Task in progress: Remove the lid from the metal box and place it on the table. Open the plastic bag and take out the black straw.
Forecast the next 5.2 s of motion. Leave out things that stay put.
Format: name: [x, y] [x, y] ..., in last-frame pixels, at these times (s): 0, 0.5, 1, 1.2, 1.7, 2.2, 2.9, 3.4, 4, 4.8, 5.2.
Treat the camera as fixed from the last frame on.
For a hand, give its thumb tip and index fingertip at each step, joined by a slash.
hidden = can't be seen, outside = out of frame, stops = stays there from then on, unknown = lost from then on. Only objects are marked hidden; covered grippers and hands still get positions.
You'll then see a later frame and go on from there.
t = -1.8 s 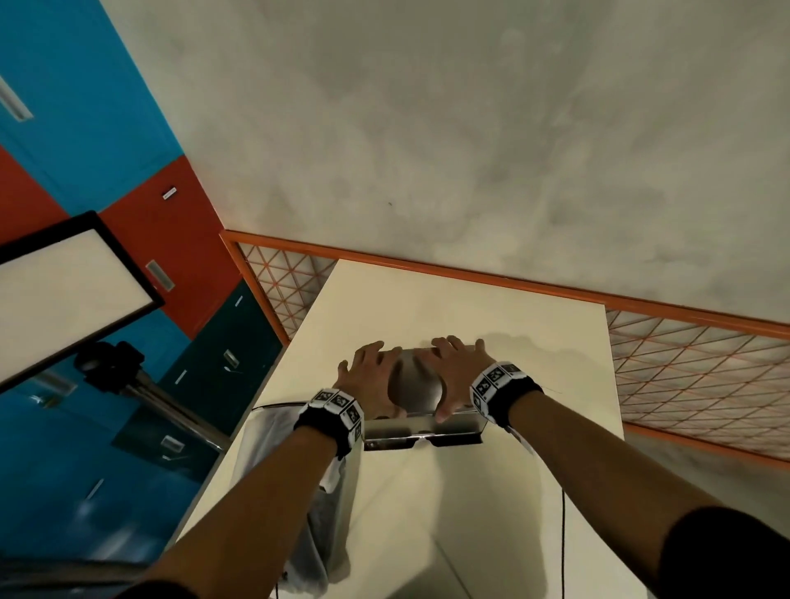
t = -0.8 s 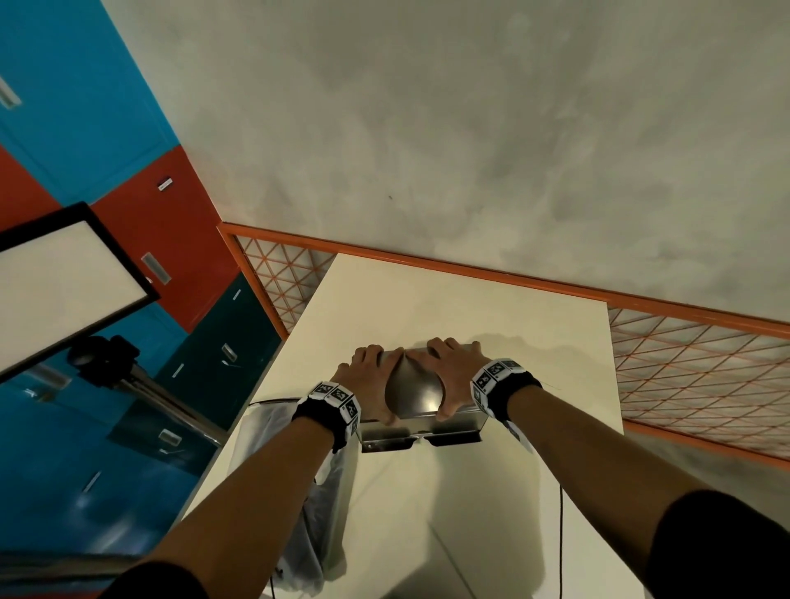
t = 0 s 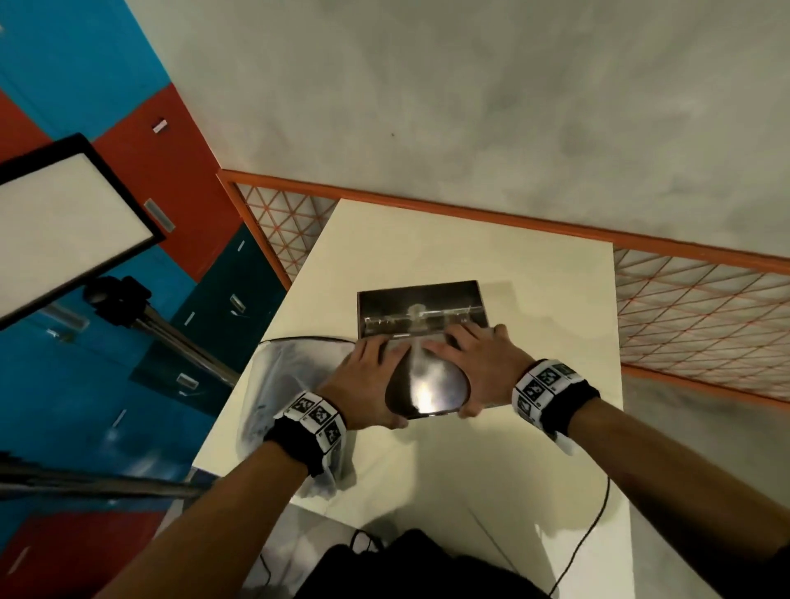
metal lid: [427, 377] [473, 469] [481, 484] [481, 486] [481, 488] [483, 492] [518, 472] stops
translucent plastic zip bag: [294, 393] [294, 393] [294, 393] [294, 393] [294, 393] [294, 393] [294, 393] [283, 410] [256, 421] [287, 395] [305, 410]
bundle of black straws: [294, 395] [294, 395] [294, 395] [294, 395] [294, 395] [294, 395] [294, 395] [309, 418] [301, 426] [317, 400] [327, 408]
left hand: [408, 424]/[406, 342] [436, 522]/[438, 434] [447, 538]/[450, 452] [444, 540]/[449, 454] [444, 539]/[449, 455] [446, 542]/[452, 458] [329, 433]/[337, 426] [274, 417]/[249, 403] [289, 451]/[284, 419] [300, 411]/[297, 395] [298, 375]/[304, 368]
right hand: [462, 420]/[429, 343] [514, 514]/[470, 432] [524, 528]/[480, 450] [521, 534]/[482, 455] [519, 533]/[482, 454] [523, 538]/[489, 459] [395, 466]/[397, 460] [327, 438]/[344, 421] [281, 431]/[311, 407] [320, 420]/[332, 388] [334, 405]/[352, 406]

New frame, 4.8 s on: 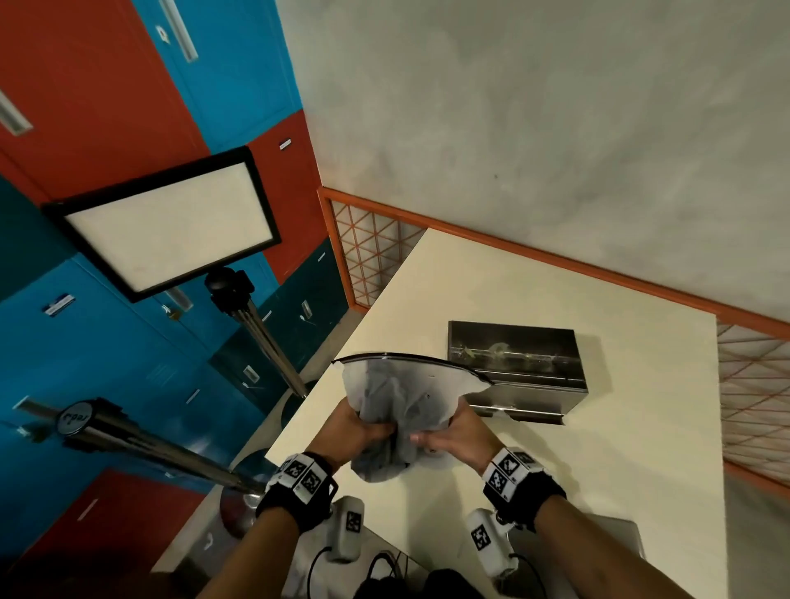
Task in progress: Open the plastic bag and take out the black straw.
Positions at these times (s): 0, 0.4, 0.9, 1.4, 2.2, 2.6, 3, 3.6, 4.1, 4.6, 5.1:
translucent plastic zip bag: [402, 410] [417, 424] [419, 433] [421, 422] [452, 442] [456, 442] [453, 442] [439, 426] [433, 429] [435, 441] [427, 436]
bundle of black straws: [397, 420] [410, 430] [414, 439] [417, 415] [451, 423] [454, 423] [451, 423] [435, 416] [431, 416] [432, 425] [423, 419]
left hand: [391, 427]/[391, 411] [405, 392]/[405, 387] [400, 406]/[407, 411] [367, 377]/[360, 378] [465, 369]/[463, 368] [479, 365]/[475, 364] [467, 367]/[459, 368] [430, 361]/[428, 363] [426, 360]/[426, 358] [430, 370]/[428, 375] [417, 365]/[419, 371]
right hand: [411, 441]/[421, 411] [431, 429]/[440, 434] [431, 420]/[435, 400] [476, 363]/[468, 371] [491, 366]/[481, 373] [486, 365]/[479, 377] [480, 366]/[476, 380] [490, 364]/[481, 375] [467, 349]/[466, 344] [441, 365]/[440, 370] [442, 363]/[443, 371]

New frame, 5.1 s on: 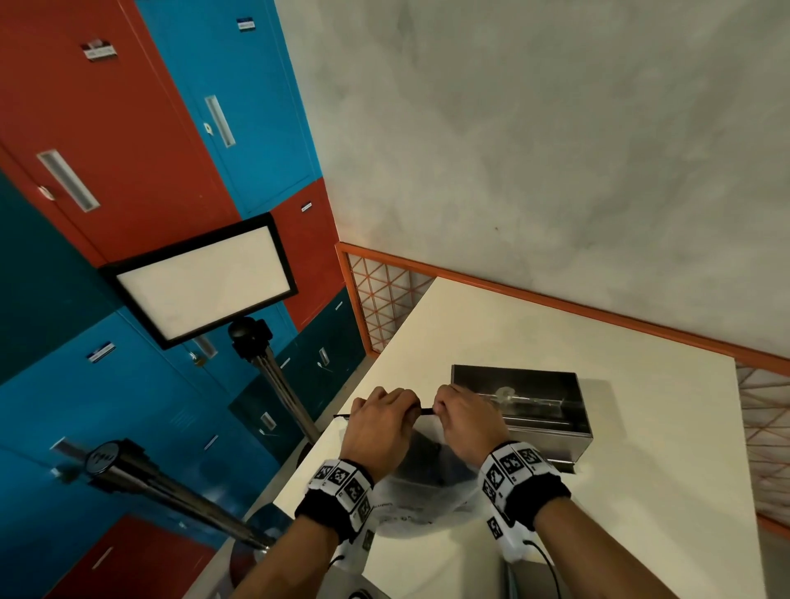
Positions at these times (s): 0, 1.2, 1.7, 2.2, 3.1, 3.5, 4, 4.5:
bundle of black straws: [425, 463] [433, 471] [425, 483] [421, 485] [423, 485] [419, 474] [425, 447] [418, 444]
left hand: [413, 406]/[416, 412] [391, 409]/[394, 413] [389, 410]/[392, 410] [366, 415]/[372, 419] [366, 420]/[378, 417] [347, 415]/[360, 414] [356, 402]/[372, 408] [398, 437]/[356, 428]
right hand: [438, 404]/[438, 412] [465, 405]/[464, 420] [397, 410]/[402, 415] [404, 408]/[411, 419] [398, 415]/[380, 410] [418, 411]/[422, 412] [471, 410]/[473, 409] [477, 449]/[447, 417]

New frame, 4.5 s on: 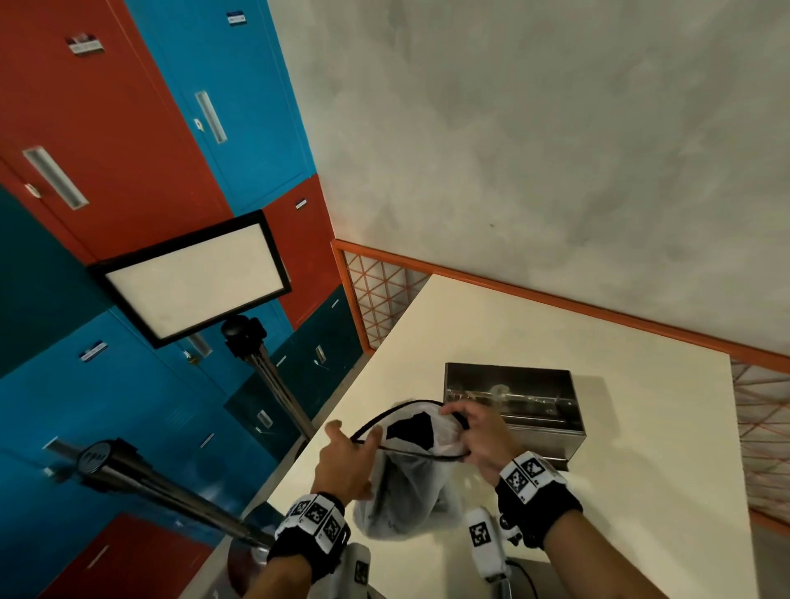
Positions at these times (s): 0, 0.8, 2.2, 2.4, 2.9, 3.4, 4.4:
bundle of black straws: [410, 442] [417, 449] [412, 455] [418, 448] [419, 457] [418, 452] [420, 434]
left hand: [390, 436]/[348, 427] [390, 444]/[398, 443] [391, 423]/[390, 448] [403, 412]/[403, 433] [403, 430]/[408, 452] [383, 416]/[384, 440] [408, 481]/[411, 448]
right hand: [469, 448]/[439, 416] [451, 426]/[446, 425] [449, 416]/[446, 422] [452, 415]/[449, 423] [449, 419]/[446, 425] [433, 420]/[445, 443] [449, 468]/[440, 444]

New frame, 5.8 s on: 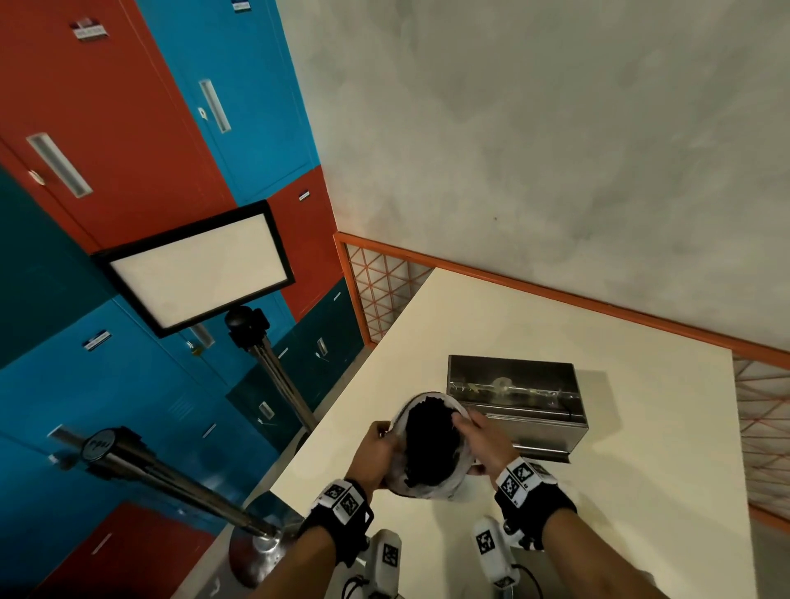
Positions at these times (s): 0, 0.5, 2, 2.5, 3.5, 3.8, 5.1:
translucent plastic zip bag: [427, 482] [427, 501] [428, 489] [438, 496] [450, 490] [462, 498] [563, 387]
bundle of black straws: [431, 442] [432, 471] [436, 451] [437, 452] [442, 450] [463, 454] [494, 349]
left hand: [400, 439]/[397, 433] [398, 439]/[406, 456] [377, 453]/[371, 427] [434, 496]/[419, 420] [431, 495]/[415, 423] [442, 492]/[425, 409] [508, 383]/[495, 342]
right hand: [455, 414]/[453, 412] [458, 428]/[457, 449] [491, 459]/[476, 441] [455, 500]/[454, 447] [451, 484]/[463, 470] [472, 514]/[477, 473] [515, 366]/[517, 339]

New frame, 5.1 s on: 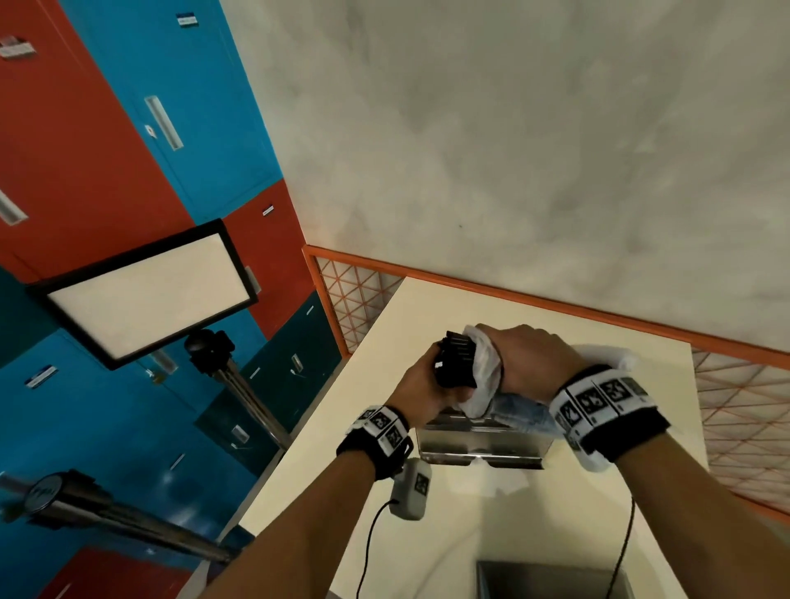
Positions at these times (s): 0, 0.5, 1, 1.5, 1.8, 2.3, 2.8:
translucent plastic zip bag: [525, 398] [527, 401] [519, 402] [516, 399] [515, 399] [515, 390] [495, 384]
bundle of black straws: [457, 362] [455, 392] [452, 396] [452, 404] [450, 408] [476, 405] [472, 405]
left hand: [473, 395]/[460, 354] [450, 382]/[453, 367] [449, 361]/[472, 379] [453, 365]/[462, 381] [459, 364]/[466, 381] [457, 372]/[464, 389] [449, 376]/[458, 383]
right hand: [477, 379]/[477, 351] [480, 388]/[466, 356] [478, 395]/[467, 369] [473, 434]/[466, 378] [476, 409]/[466, 374] [545, 372]/[576, 337] [518, 356]/[535, 339]

